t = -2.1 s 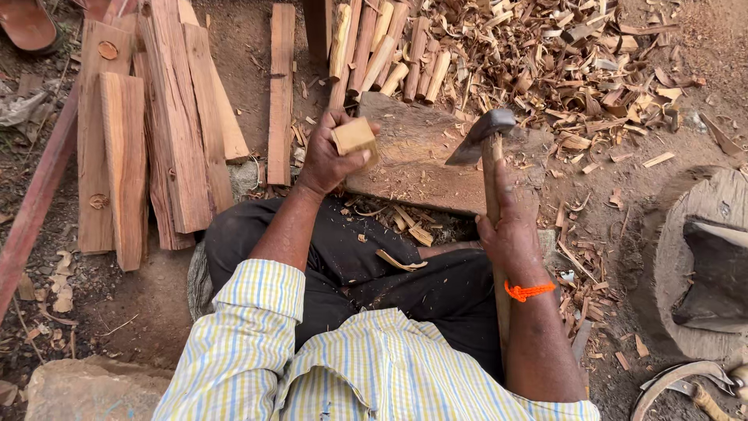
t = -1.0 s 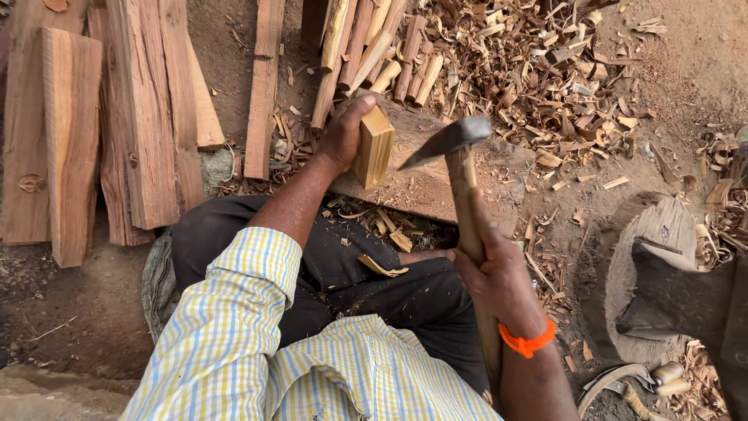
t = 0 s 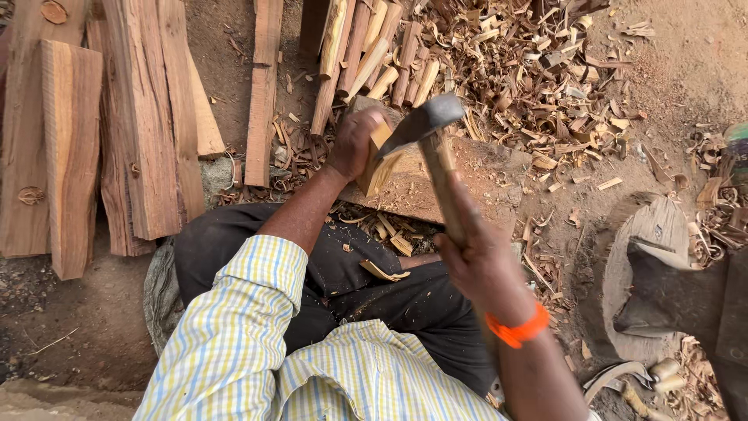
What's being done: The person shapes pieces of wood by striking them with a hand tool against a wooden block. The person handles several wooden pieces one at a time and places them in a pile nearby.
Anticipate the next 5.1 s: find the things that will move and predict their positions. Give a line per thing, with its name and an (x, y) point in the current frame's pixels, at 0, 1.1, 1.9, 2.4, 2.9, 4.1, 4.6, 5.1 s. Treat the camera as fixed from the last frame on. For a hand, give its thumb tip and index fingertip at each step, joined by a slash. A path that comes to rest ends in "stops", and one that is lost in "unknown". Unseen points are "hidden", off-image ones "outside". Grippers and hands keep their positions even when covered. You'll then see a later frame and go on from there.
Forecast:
small yellowish wooden block: (379, 159) (365, 146) (380, 156) (379, 150) (380, 152) (384, 138) (383, 141) (385, 144)
adze with wooden handle: (444, 181) (423, 177) (658, 340) (423, 199) (531, 191) (426, 190) (424, 194) (484, 200)
left hand: (375, 114)/(387, 129) (370, 100)/(389, 111) (380, 114)/(391, 126) (372, 105)/(383, 111) (379, 117)/(387, 123) (370, 100)/(382, 110) (381, 106)/(390, 114) (382, 105)/(390, 113)
right hand: (466, 241)/(478, 225) (437, 235)/(449, 175) (521, 261)/(565, 193) (428, 245)/(440, 183) (466, 248)/(489, 181) (433, 241)/(442, 176) (448, 245)/(465, 186) (479, 247)/(517, 188)

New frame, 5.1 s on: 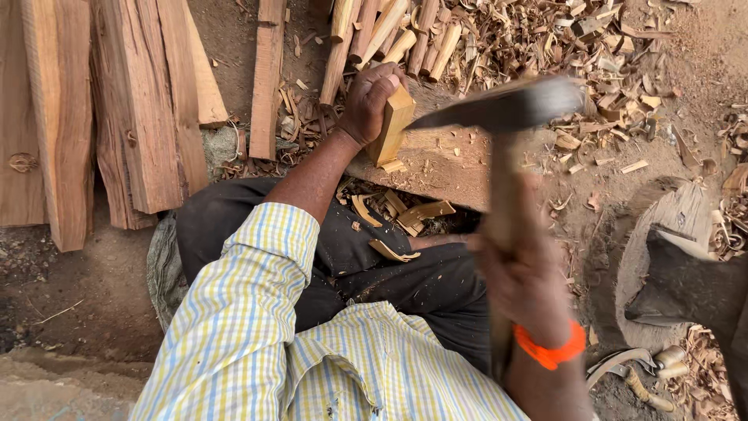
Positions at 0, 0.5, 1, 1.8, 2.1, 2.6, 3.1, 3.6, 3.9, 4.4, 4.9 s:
small yellowish wooden block: (392, 125) (360, 105) (296, 153) (305, 224) (327, 106) (342, 103) (380, 101) (375, 102) (382, 123) stops
adze with wooden handle: (507, 193) (485, 212) (511, 236) (511, 236) (511, 236) (492, 191) (480, 173) (460, 177) (456, 179) (498, 163) (556, 155)
handful of wood shavings: (393, 253) (393, 253) (380, 224) (590, 148) hidden hidden hidden hidden hidden hidden hidden
left hand: (390, 83)/(398, 92) (343, 45)/(353, 44) (228, 62)/(294, 47) (260, 148)/(317, 158) (264, 36)/(311, 55) (294, 21)/(352, 47) (374, 58)/(374, 47) (367, 79)/(381, 50) (378, 75)/(393, 93) (389, 84)/(400, 101) (386, 81)/(398, 97)
right hand: (485, 238)/(532, 179) (462, 207)/(482, 167) (391, 199)/(409, 188) (516, 160)/(546, 124) (457, 179)/(483, 141) (459, 206)/(492, 160) (456, 222)/(486, 167) (438, 229)/(462, 173) (447, 234)/(458, 172) (461, 220)/(483, 153) (515, 227)/(581, 164)

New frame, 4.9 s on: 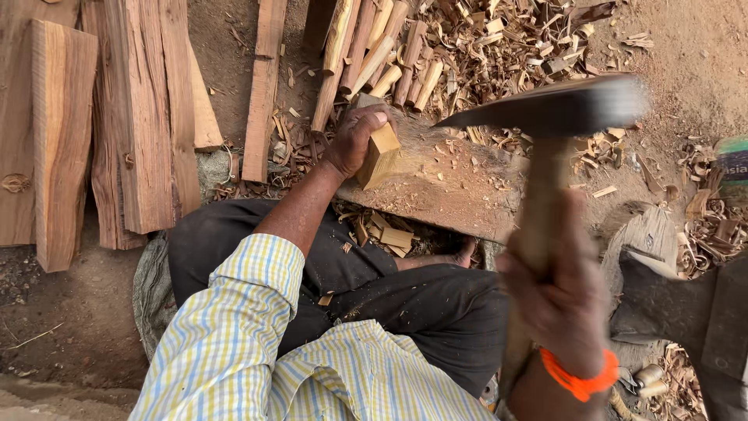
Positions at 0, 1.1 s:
adze with wooden handle: (542, 210) (441, 180)
right hand: (506, 264)/(566, 209) (437, 235)/(464, 166)

